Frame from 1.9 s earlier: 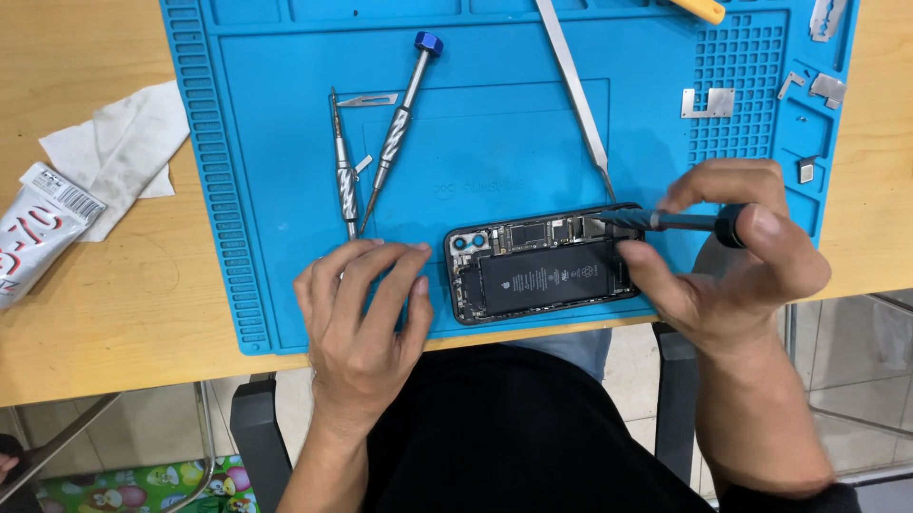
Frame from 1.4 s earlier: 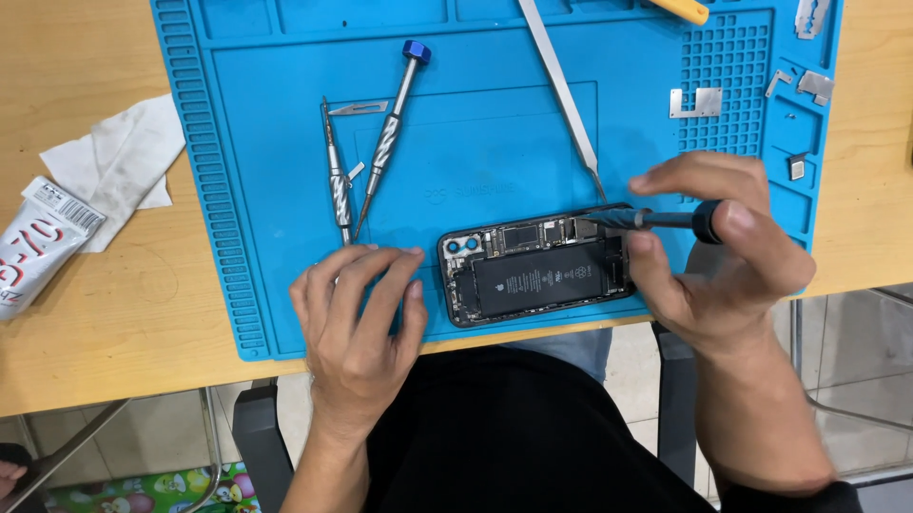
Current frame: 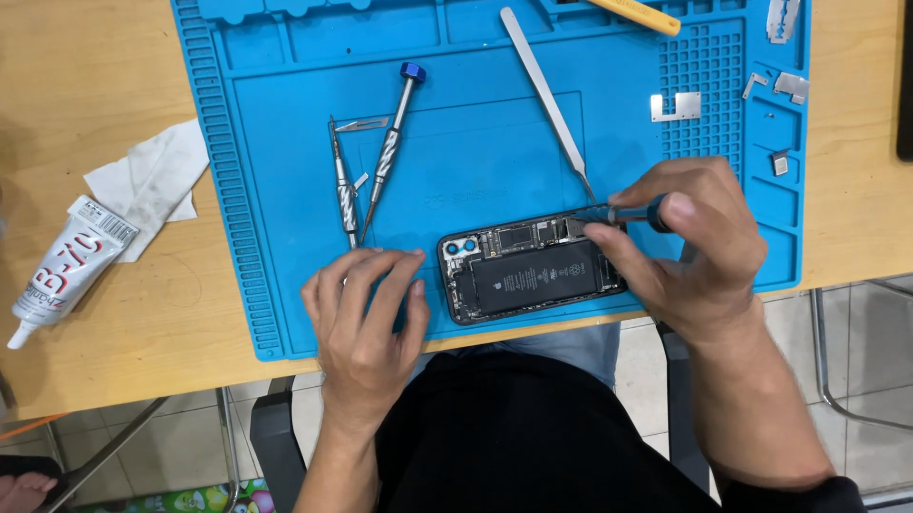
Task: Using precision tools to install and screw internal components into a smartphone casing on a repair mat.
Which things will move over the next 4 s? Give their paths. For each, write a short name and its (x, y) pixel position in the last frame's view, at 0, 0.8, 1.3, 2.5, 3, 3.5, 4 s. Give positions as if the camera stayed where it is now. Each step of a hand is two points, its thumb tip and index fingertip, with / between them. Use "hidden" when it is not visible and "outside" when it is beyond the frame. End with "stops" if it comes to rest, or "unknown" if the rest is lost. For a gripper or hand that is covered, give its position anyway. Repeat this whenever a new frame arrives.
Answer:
black-capped precision screwdriver: (616, 215) (670, 215) outside outside outside outside outside
long metal tweezers: (546, 100) (546, 100) (546, 100) (779, 61) (760, 69) (758, 64) (557, 144)
tiny screw: (770, 117) (770, 117) (770, 117) (770, 117) (770, 117) (770, 115) (642, 139)
left hand: (416, 276)/(421, 257) (297, 232)/(339, 187) (399, 216)/(412, 180) (911, 63)/(900, 64) (840, 96)/(857, 70) (835, 91)/(840, 78) (653, 136)/(644, 115)
right hand: (594, 223)/(669, 202) (642, 219)/(763, 206) outside outside outside outside outside

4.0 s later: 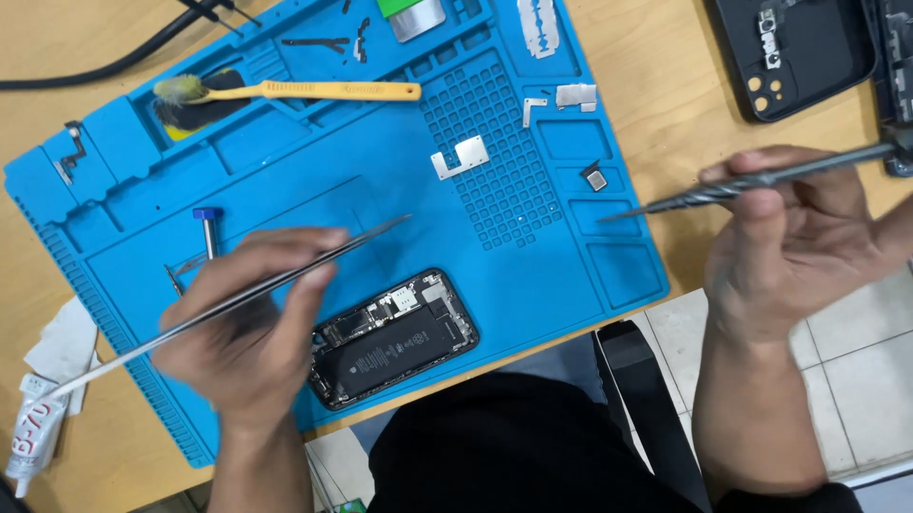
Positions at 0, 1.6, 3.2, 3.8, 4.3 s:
black-capped precision screwdriver: (763, 178) (664, 152) hidden (478, 377) (475, 403)
long metal tweezers: (235, 302) (229, 435) (97, 373) stops
tiny screw: (409, 217) hidden (278, 301) stops
left hand: (335, 260)/(307, 251) (249, 412)/(232, 420) (135, 418)/(116, 401) (302, 506)/(299, 478) outside
right hand: (766, 182)/(825, 161) (663, 158)/(790, 85) unknown

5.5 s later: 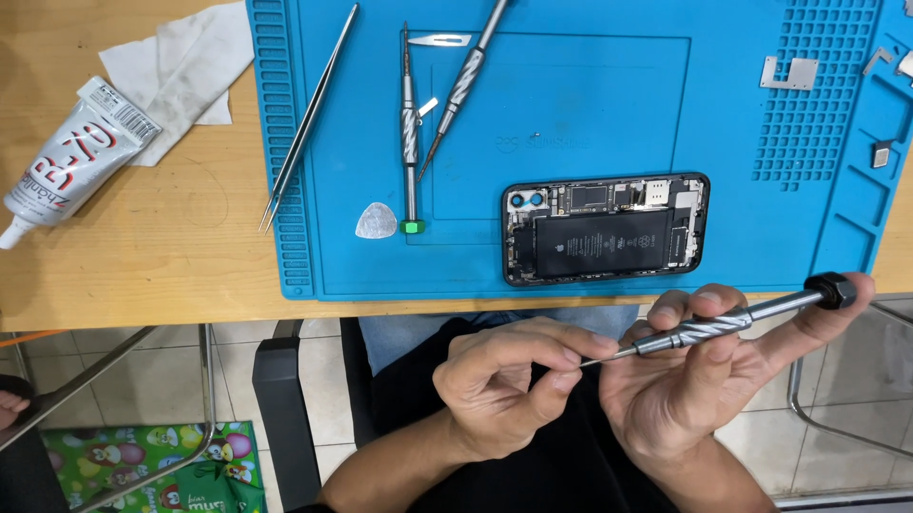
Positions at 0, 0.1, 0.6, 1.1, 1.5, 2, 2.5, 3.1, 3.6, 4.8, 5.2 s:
black-capped precision screwdriver: (720, 325) (719, 325) (720, 328) (782, 309) (896, 242) (884, 232) (872, 235) (882, 237) outside (849, 189) (851, 187)
long metal tweezers: (310, 117) (310, 117) (310, 117) (310, 117) (267, 57) (453, 97) (452, 117) (469, 134) (641, 148) stops
tiny screw: (536, 134) (536, 134) (536, 134) (536, 134) (536, 134) (536, 134) (538, 136) (558, 148) hidden hidden hidden
left hand: (578, 374)/(575, 361) (578, 375)/(575, 362) (575, 380)/(566, 366) (471, 266)/(434, 219) (269, 107)/(274, 113) (494, 117)/(485, 96) (489, 130)/(476, 109) (512, 147)/(501, 123) (670, 167)/(673, 149) stops
right hand: (728, 334)/(849, 298) (727, 337)/(851, 297) (728, 342)/(851, 299) (786, 319)/(893, 300) outside outside outside/(906, 242) outside (898, 208)/outside (805, 195)/outside (805, 192)/outside

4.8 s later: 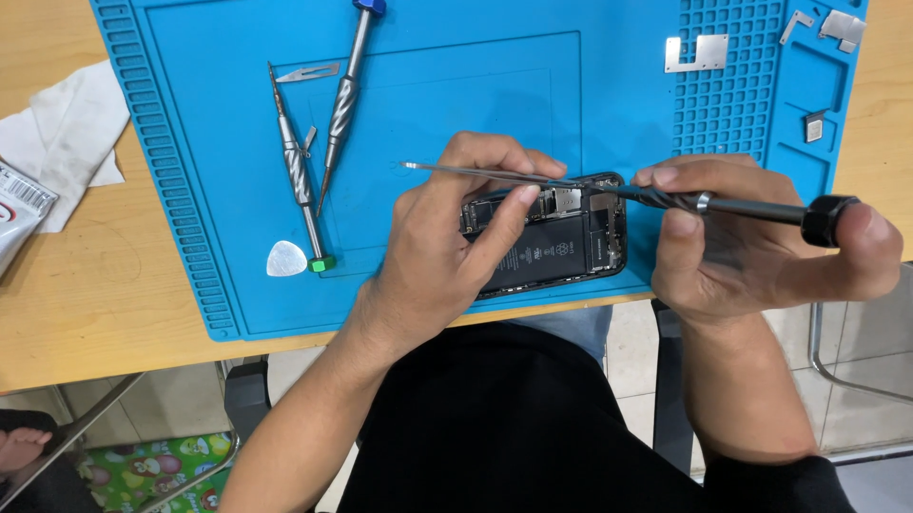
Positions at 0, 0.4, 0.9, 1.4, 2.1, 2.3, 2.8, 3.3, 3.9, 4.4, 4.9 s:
black-capped precision screwdriver: (706, 204) (711, 200) (834, 197) (829, 391) (813, 393) (801, 395) (795, 376) (754, 327) (700, 305) (651, 164) (603, 133)
long metal tweezers: (492, 174) (492, 177) (334, 241) (493, 443) (477, 458) (469, 459) (470, 452) (405, 279) (394, 334) (415, 403) (496, 412)
opened smartphone with exposed battery: (531, 239) (531, 239) (531, 239) (531, 239) (531, 239) (531, 239) (531, 239) (514, 242) (505, 236) (501, 230) (541, 226)
tiny screw: hidden hidden (638, 208) (628, 265) (612, 357) (607, 386) (604, 374) hidden hidden hidden hidden
left hand: (526, 191)/(528, 171) (527, 193)/(529, 171) (431, 244)/(429, 241) (631, 444)/(614, 408) (612, 458)/(626, 431) (609, 454)/(617, 430) (619, 449)/(611, 414) (461, 314)/(433, 199) (470, 366)/(394, 239) (477, 448)/(434, 333) (553, 454)/(527, 398)
right hand: (683, 204)/(837, 226) (685, 200)/(845, 220) (783, 224)/outside (748, 397)/outside (788, 407)/outside (802, 393)/outside (815, 382)/outside (783, 338)/(843, 291) (724, 319)/(780, 266) (677, 179)/(762, 89) (611, 139)/outside

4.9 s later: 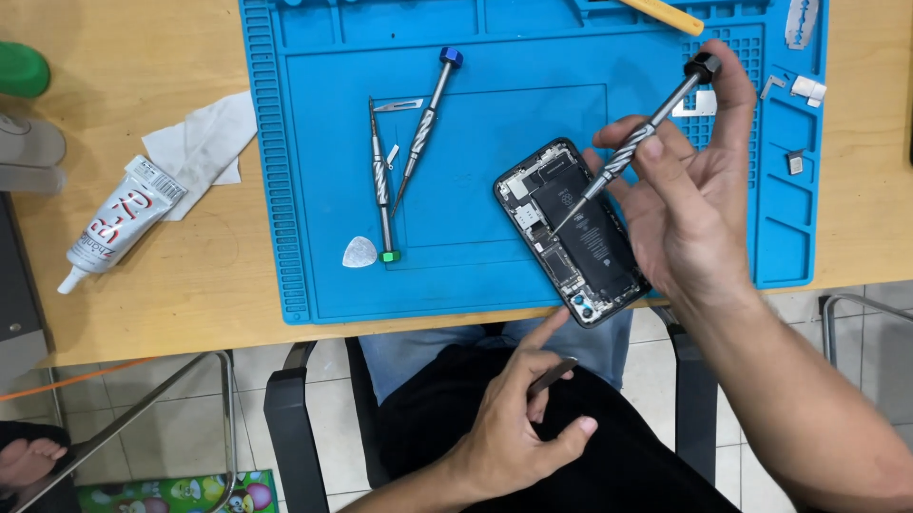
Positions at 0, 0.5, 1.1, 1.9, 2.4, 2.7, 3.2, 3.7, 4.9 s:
black-capped precision screwdriver: (632, 145) (558, 146) (693, 257) (709, 262) (705, 259) (704, 259) (657, 291) (622, 278) (607, 260)
long metal tweezers: (539, 385) (586, 356) (416, 412) (369, 302) (427, 302) stops
opened smartphone with exposed battery: (575, 232) (573, 226) (587, 214) stops
left hand: (592, 419)/(566, 376) (640, 394)/(620, 347) (434, 376)/(467, 362) (366, 307)/(344, 311) (453, 302)/(423, 304) (457, 299)/(426, 296) (462, 294)/(436, 290) stops
right hand: (641, 145)/(710, 52) (563, 151)/(604, 46) (655, 256)/(786, 237) (696, 276)/(727, 269) (694, 278)/(757, 279) (688, 280)/(769, 286) (652, 295)/(766, 331) (609, 283)/(649, 266) (598, 269)/(677, 266)

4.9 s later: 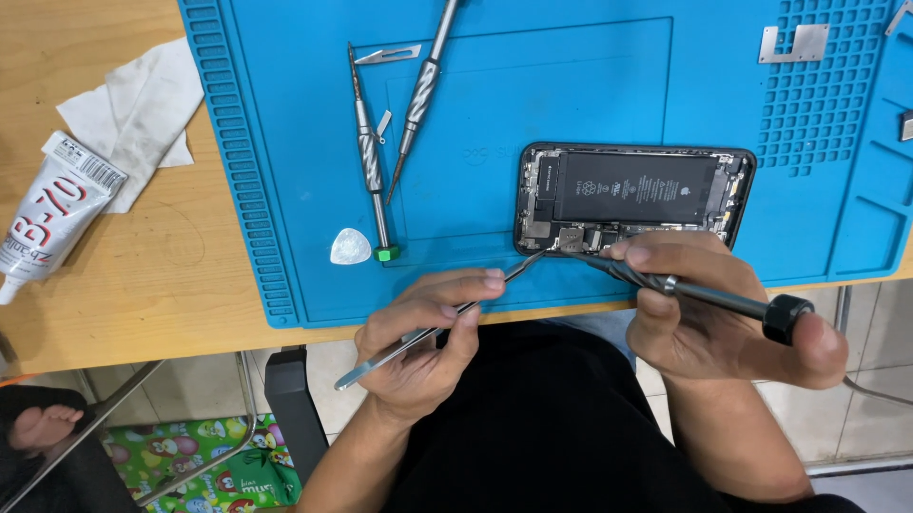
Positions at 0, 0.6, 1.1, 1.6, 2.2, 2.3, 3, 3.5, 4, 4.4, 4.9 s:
black-capped precision screwdriver: (671, 286) (662, 288) (645, 302) (628, 291) (618, 296) (616, 292) (614, 293) (625, 289) (627, 291) (622, 295) (627, 286)
right hand: (651, 286)/(787, 322) (641, 286)/(759, 318) (625, 302)/(631, 275) (610, 299)/(702, 342) (597, 298)/(680, 347) (604, 306)/(686, 340) (606, 306)/(679, 343) (619, 295)/(698, 344) (621, 299)/(701, 342) (610, 303)/(695, 351) (614, 293)/(708, 338)

